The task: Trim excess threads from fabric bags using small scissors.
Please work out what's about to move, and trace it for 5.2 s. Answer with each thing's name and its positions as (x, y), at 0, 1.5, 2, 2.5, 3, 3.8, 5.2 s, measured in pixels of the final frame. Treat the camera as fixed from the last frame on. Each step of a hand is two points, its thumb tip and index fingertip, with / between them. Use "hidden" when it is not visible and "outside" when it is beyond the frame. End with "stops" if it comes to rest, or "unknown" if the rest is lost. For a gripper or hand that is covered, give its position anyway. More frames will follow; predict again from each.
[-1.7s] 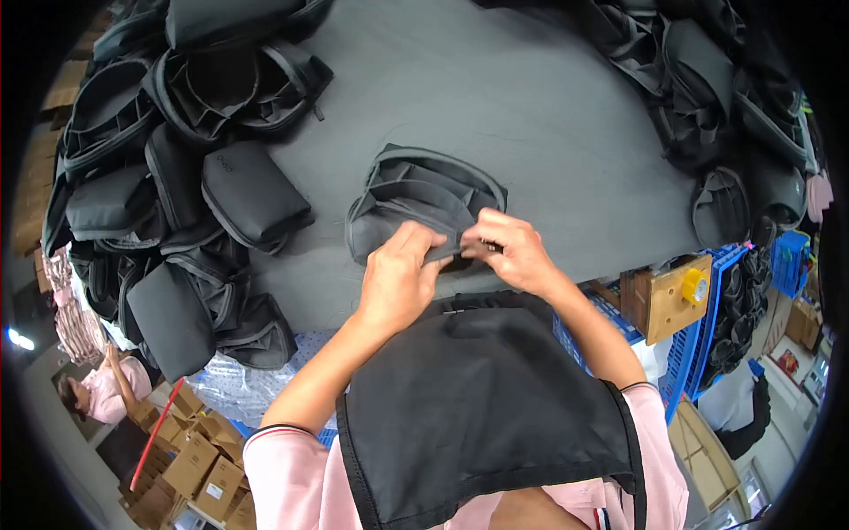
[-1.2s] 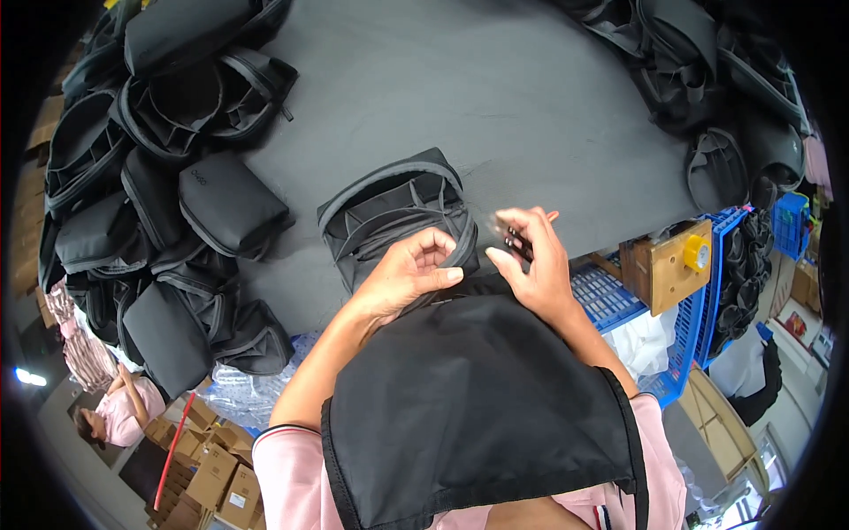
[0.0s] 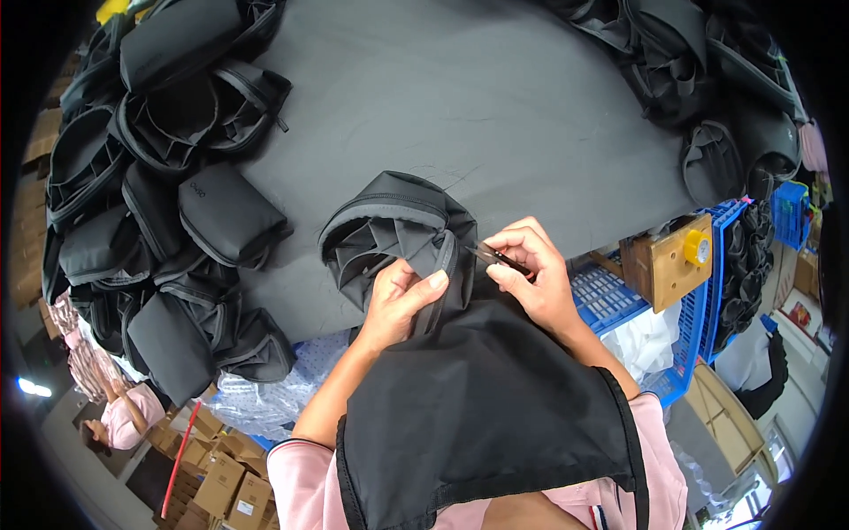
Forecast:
small black thread snips with orange cord: (505, 261) (471, 274) (457, 267) (465, 270) (474, 265) (463, 255) (510, 178)
black fabric zipper pouch: (398, 245) (395, 256) (395, 254) (395, 256) (396, 255) (394, 257) (382, 233)
left hand: (439, 276)/(445, 262) (421, 299)/(435, 261) (420, 296)/(432, 262) (421, 297)/(433, 258) (422, 297)/(434, 257) (424, 298)/(436, 275) (350, 196)/(381, 180)
right hand: (491, 268)/(490, 245) (470, 284)/(470, 262) (460, 281)/(455, 257) (463, 281)/(461, 258) (477, 273)/(472, 251) (478, 260)/(456, 242) (485, 213)/(494, 181)

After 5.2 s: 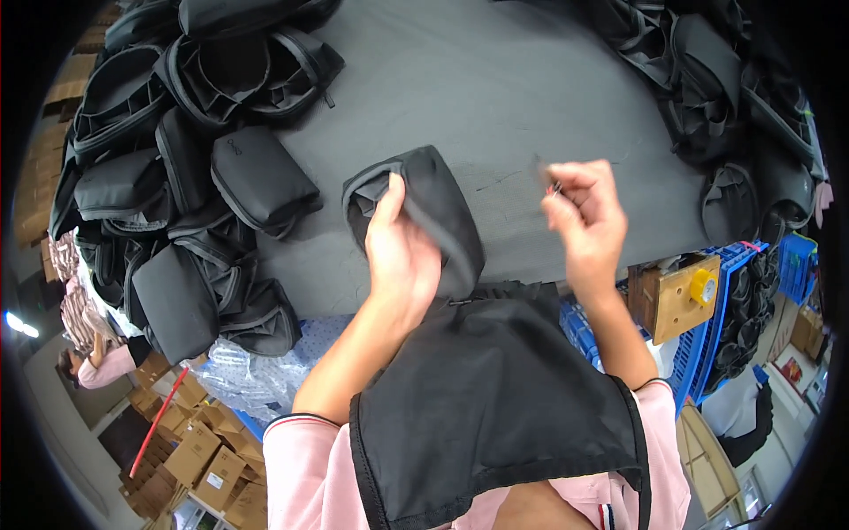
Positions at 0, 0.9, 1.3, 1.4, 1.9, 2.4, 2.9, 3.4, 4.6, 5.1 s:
small black thread snips with orange cord: (552, 184) (501, 181) (535, 217) (517, 248) (503, 239) (498, 231) (493, 200) (514, 230) (481, 192) (521, 218)
black fabric zipper pouch: (418, 219) (419, 225) (412, 221) (412, 221) (413, 222) (414, 216) (411, 217) (412, 220) (421, 227) (437, 236)
left hand: (393, 177)/(424, 167) (487, 213)/(460, 211) (476, 200)/(452, 197) (474, 199)/(450, 199) (473, 199)/(453, 200) (477, 226)/(444, 211) (449, 224)/(438, 221) (464, 212)/(449, 215) (481, 227)/(469, 216) (482, 232)/(483, 212)
right hand: (523, 213)/(536, 185) (478, 196)/(486, 187) (509, 215)/(514, 204) (500, 248)/(509, 230) (497, 242)/(502, 226) (476, 240)/(489, 226) (473, 216)/(479, 216) (496, 234)/(503, 218) (480, 188)/(487, 185) (509, 228)/(516, 204)

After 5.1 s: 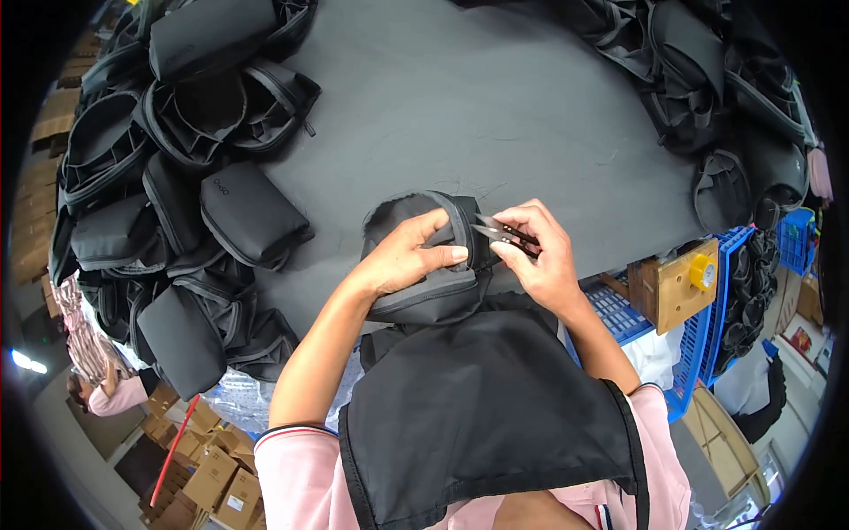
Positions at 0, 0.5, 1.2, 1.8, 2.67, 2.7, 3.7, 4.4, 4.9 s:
small black thread snips with orange cord: (507, 233) (491, 237) (496, 240) (500, 277) (565, 269) (566, 259) (538, 64) (496, 168) (479, 212)
black fabric zipper pouch: (426, 258) (426, 269) (428, 269) (431, 273) (457, 255) (435, 241) hidden hidden hidden
black fabric zipper pouch: hidden hidden hidden hidden outside outside outside (410, 112) (384, 220)
left hand: (469, 251)/(469, 229) (468, 273)/(465, 256) (462, 254)/(458, 251) (456, 246)/(462, 238) (439, 218)/(441, 226) (412, 202)/(411, 214) (106, 184)/(93, 173) (407, 183)/(416, 158) (450, 239)/(418, 246)
right hand: (496, 243)/(501, 220) (497, 242)/(491, 224) (495, 250)/(494, 234) (493, 285)/(496, 264) (536, 271)/(541, 246) (541, 266)/(547, 239) (530, 43)/(525, 46) (489, 159)/(476, 152) (450, 231)/(457, 230)

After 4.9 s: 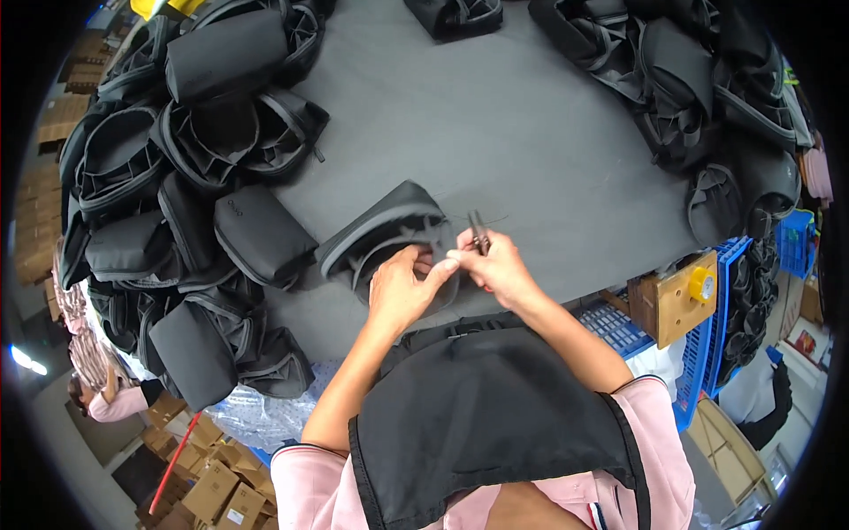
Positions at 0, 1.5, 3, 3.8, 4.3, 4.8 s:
small black thread snips with orange cord: (479, 236) (479, 270) (495, 248) (485, 297) (498, 293) (498, 289)
black fabric zipper pouch: (390, 245) (375, 259) (396, 276) (404, 279) (425, 285) (427, 288)
left hand: (451, 262)/(422, 268) (437, 248)/(409, 281) (453, 314)/(450, 301) (459, 309)/(452, 297) (454, 306)/(454, 303) (447, 314)/(454, 305)
right hand: (452, 255)/(458, 254) (472, 276)/(473, 260) (474, 281)/(472, 252) (489, 305)/(484, 290) (491, 301)/(487, 283) (490, 297)/(488, 280)

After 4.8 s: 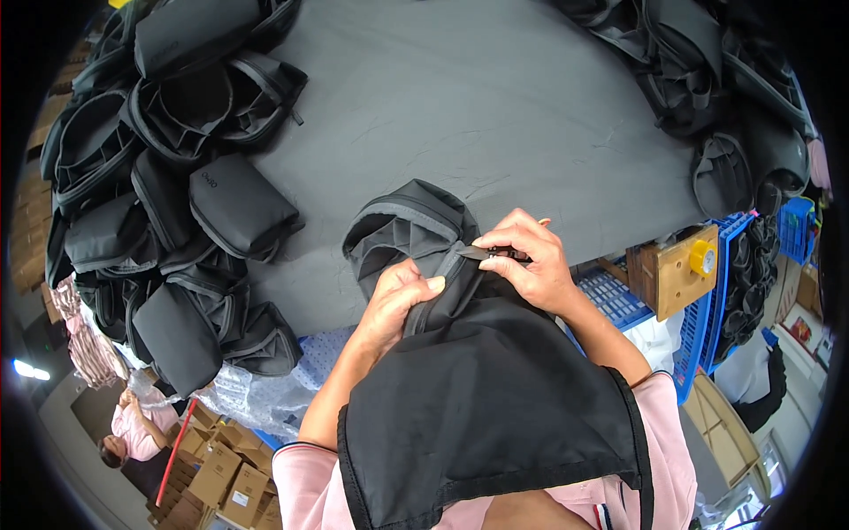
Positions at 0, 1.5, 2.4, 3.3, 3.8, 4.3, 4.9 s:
small black thread snips with orange cord: (494, 253) (481, 228) (475, 223) (470, 198) (474, 188) (479, 207) (493, 187)
black fabric zipper pouch: (413, 250) (391, 223) (393, 223) (389, 207) (391, 215) (392, 217) (399, 223)
left hand: (438, 281)/(446, 271) (453, 194)/(432, 195) (454, 195)/(436, 197) (428, 201)/(420, 198) (436, 198)/(423, 202) (440, 193)/(426, 199) (445, 207)/(433, 208)
right hand: (485, 262)/(482, 243) (484, 236)/(484, 215) (486, 235)/(477, 219) (452, 204)/(460, 196) (456, 203)/(458, 200) (477, 217)/(480, 190) (463, 195)/(473, 178)

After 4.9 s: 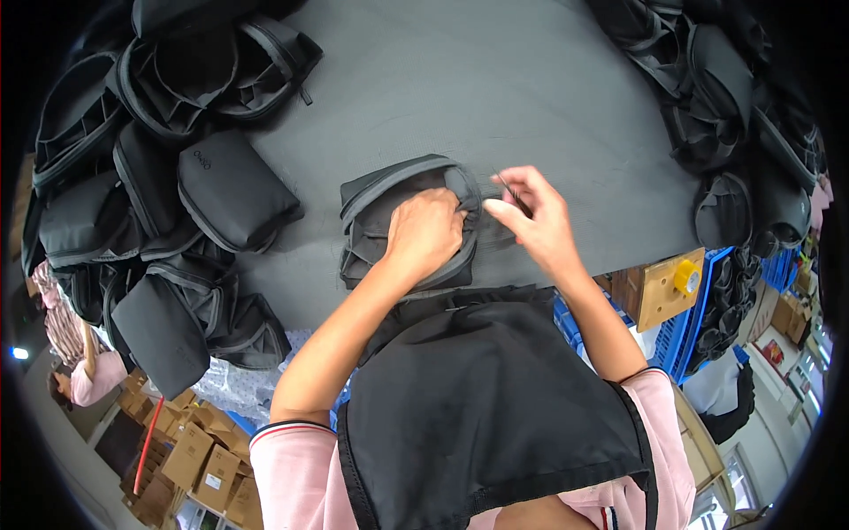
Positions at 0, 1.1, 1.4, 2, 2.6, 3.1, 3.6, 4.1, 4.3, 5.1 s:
small black thread snips with orange cord: (516, 200) (539, 235) (520, 230) (533, 235) (520, 264) (561, 250) (562, 236) (660, 48) (612, 12) (557, 245)
black fabric zipper pouch: (409, 223) (427, 243) (438, 257) (447, 255) (449, 252) (418, 190) hidden hidden hidden hidden
black fabric zipper pouch: (647, 41) (647, 41) (647, 41) (647, 41) (647, 41) (647, 41) (647, 41) (647, 41) outside (444, 188)
left hand: (459, 211)/(445, 210) (484, 243)/(477, 211) (493, 261)/(477, 251) (500, 246)/(492, 224) (491, 222)/(493, 206) (328, 147)/(366, 128) unknown
right hand: (484, 204)/(496, 187) (522, 235)/(534, 213) (521, 238)/(521, 215) (527, 243)/(532, 222) (522, 268)/(528, 256) (548, 256)/(557, 237) (546, 234)/(552, 215) (651, 46)/(653, 42) (612, 17)/(616, 10) (544, 239)/(548, 235)

